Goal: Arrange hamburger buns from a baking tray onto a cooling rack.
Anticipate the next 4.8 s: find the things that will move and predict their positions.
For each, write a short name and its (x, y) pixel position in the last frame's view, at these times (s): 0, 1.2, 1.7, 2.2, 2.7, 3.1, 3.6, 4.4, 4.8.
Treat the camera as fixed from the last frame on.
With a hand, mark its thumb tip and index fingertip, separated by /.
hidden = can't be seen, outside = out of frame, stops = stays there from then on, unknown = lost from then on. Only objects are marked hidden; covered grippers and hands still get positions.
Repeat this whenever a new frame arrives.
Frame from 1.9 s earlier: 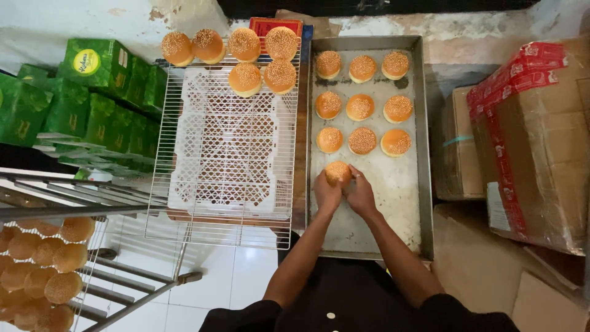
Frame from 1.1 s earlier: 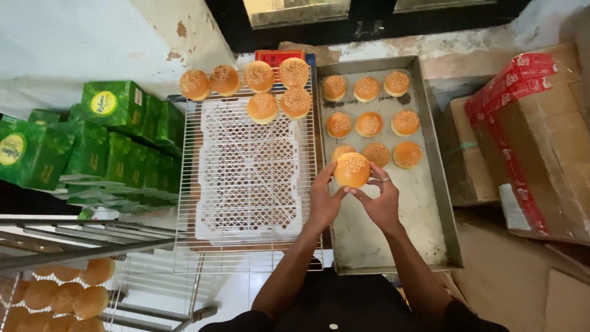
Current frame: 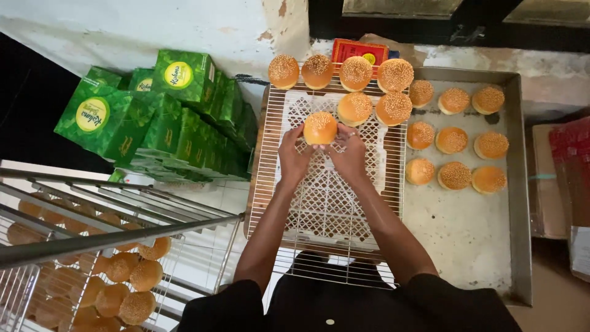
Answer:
sesame hamburger bun: (320, 128) (314, 109) stops
sesame hamburger bun: (489, 180) (489, 180) (489, 180) (489, 180) (489, 180) (489, 180) (489, 180) (487, 182) (486, 193)
left hand: (319, 147)/(303, 125) (314, 124)/(298, 105) (328, 137)/(312, 120) (407, 172)/(391, 148) (498, 209)/(481, 179) (534, 222)/(518, 195) (546, 216)/(518, 193) (533, 204)/(493, 183) (514, 212)/(495, 194)
right hand: (320, 147)/(338, 125) (310, 135)/(330, 108) (333, 144)/(351, 119) (401, 173)/(427, 146) (479, 200)/(508, 178) (526, 214)/(553, 196) (536, 213)/(560, 196) (510, 201)/(533, 181) (517, 214)/(539, 195)

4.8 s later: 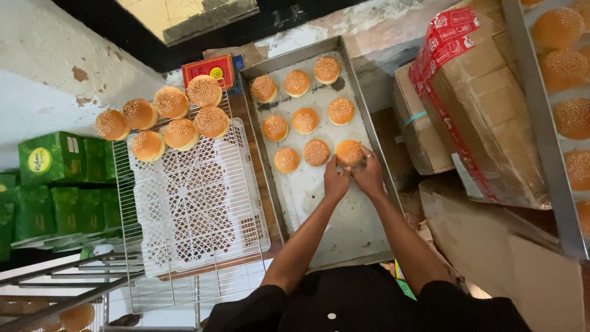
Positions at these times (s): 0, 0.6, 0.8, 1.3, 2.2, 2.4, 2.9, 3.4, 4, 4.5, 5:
sesame hamburger bun: (348, 153) (334, 163) (316, 169) (242, 184) (100, 188) (92, 180) (78, 168) (77, 165) (56, 164) stops
left hand: (350, 168)/(335, 156) (337, 182)/(315, 164) (318, 188)/(295, 169) (239, 206)/(215, 190) (102, 203)/(76, 197) (102, 194)/(77, 185) (96, 177)/(75, 168) (103, 174)/(79, 164) (68, 152)/(44, 144) (95, 132)/(70, 116) (92, 132)/(67, 117)
right hand: (347, 170)/(360, 145) (330, 183)/(348, 157) (311, 189)/(329, 161) (229, 208)/(246, 173) (103, 202)/(113, 174) (94, 194)/(104, 170) (88, 187)/(94, 164) (95, 186)/(100, 160) (98, 161)/(96, 156) (101, 130)/(90, 101) (104, 130)/(98, 101)

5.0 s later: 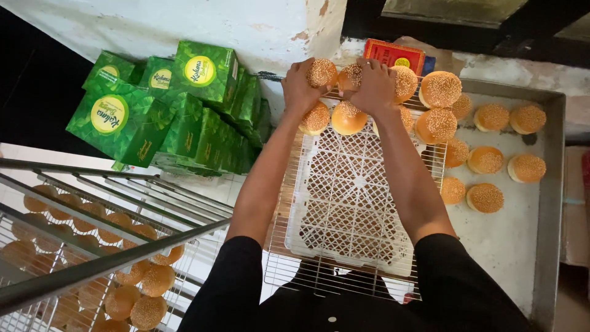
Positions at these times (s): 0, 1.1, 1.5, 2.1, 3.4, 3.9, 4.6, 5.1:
sesame hamburger bun: (403, 83) (393, 84) (396, 84) (393, 90) stops
left hand: (330, 89)/(313, 60) (368, 92)/(361, 62) (372, 90)/(354, 62) (364, 119)/(341, 91) (323, 133)/(301, 102) (292, 148)/(291, 138) (309, 162)/(289, 145) (462, 222)/(441, 192)
right hand: (346, 94)/(360, 62) (388, 97)/(405, 68) (397, 92)/(417, 67) (383, 127)/(410, 101) (419, 141)/(464, 115) (440, 173)/(441, 167) (447, 182)/(459, 171) (489, 226)/(512, 209)

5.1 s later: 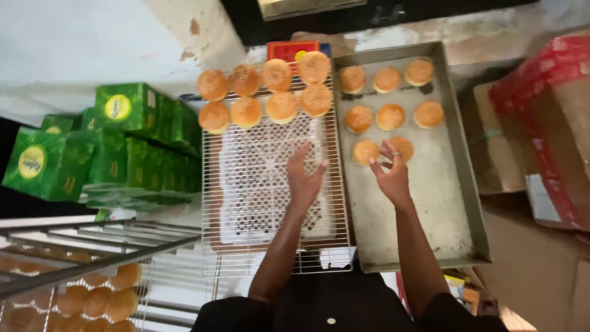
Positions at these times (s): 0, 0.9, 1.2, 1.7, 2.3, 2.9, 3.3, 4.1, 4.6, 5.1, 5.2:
sesame hamburger bun: (400, 148) (400, 148) (403, 153) (401, 155) (423, 157) (407, 159) (361, 158) (322, 134) stops
left hand: (330, 162)/(308, 142) (418, 163)/(405, 134) (419, 166)/(409, 133) (408, 169)/(405, 144) (447, 177)/(427, 146) (428, 189)/(406, 158) (374, 186)/(352, 157) (322, 155)/(306, 130) (322, 151)/(304, 127) (324, 154)/(303, 130) (328, 155)/(302, 133)
right hand: (370, 162)/(386, 142) (429, 160)/(441, 131) (426, 167)/(431, 133) (428, 172)/(426, 140) (446, 175)/(463, 140) (428, 187)/(446, 152) (372, 185)/(389, 152) (317, 157)/(335, 128) (318, 153)/(334, 126) (324, 155)/(341, 126) (329, 157)/(346, 126)

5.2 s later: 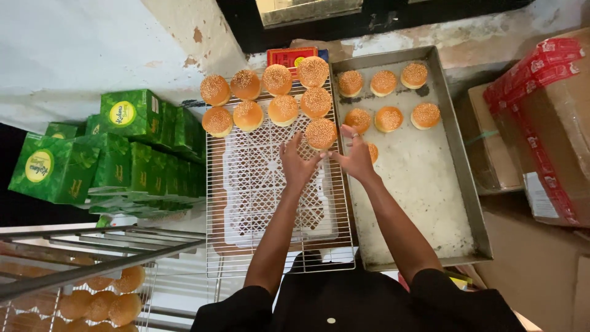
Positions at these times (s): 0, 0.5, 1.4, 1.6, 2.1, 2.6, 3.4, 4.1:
sesame hamburger bun: (371, 152) (371, 152) (371, 152) (372, 154) (367, 154) (374, 151) (397, 154) (352, 161)
left hand: (326, 154)/(300, 133) (392, 183)/(354, 153) (407, 161)/(376, 153) (399, 158)/(367, 153) (386, 160)/(357, 154) (394, 167)/(371, 152) (421, 171)/(390, 152) (370, 184)/(339, 161)
right hand: (328, 155)/(343, 125) (374, 161)/(396, 129) (402, 161)/(411, 131) (394, 164)/(399, 133) (391, 169)/(388, 140) (395, 168)/(397, 141) (417, 173)/(431, 145) (362, 186)/(378, 156)

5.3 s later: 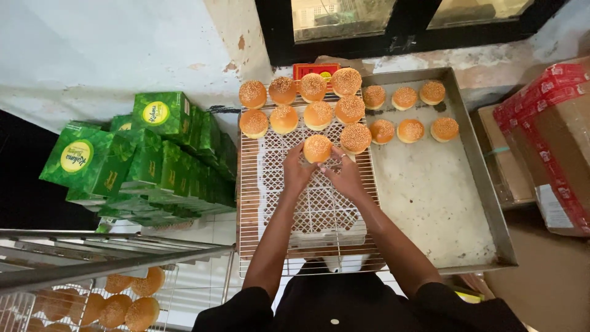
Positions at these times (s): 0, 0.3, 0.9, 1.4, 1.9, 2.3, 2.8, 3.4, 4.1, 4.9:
sesame hamburger bun: (444, 129) (444, 129) (444, 129) (444, 129) (444, 129) (444, 129) (444, 129) (444, 129) (451, 133) (469, 150)
left hand: (321, 165)/(304, 143) (319, 161)/(301, 139) (323, 158)/(306, 136) (327, 157)/(308, 139) (354, 169)/(355, 177) (433, 184)/(418, 159) (501, 175)/(482, 151) (489, 144)/(460, 125) (474, 146)/(453, 127) (508, 164)/(485, 137)
right hand: (323, 171)/(334, 146) (319, 169)/(331, 146) (322, 167)/(335, 144) (335, 168)/(344, 151) (378, 173)/(378, 169) (431, 178)/(443, 164) (479, 172)/(502, 151) (465, 147)/(487, 127) (474, 147)/(485, 125) (490, 163)/(514, 147)

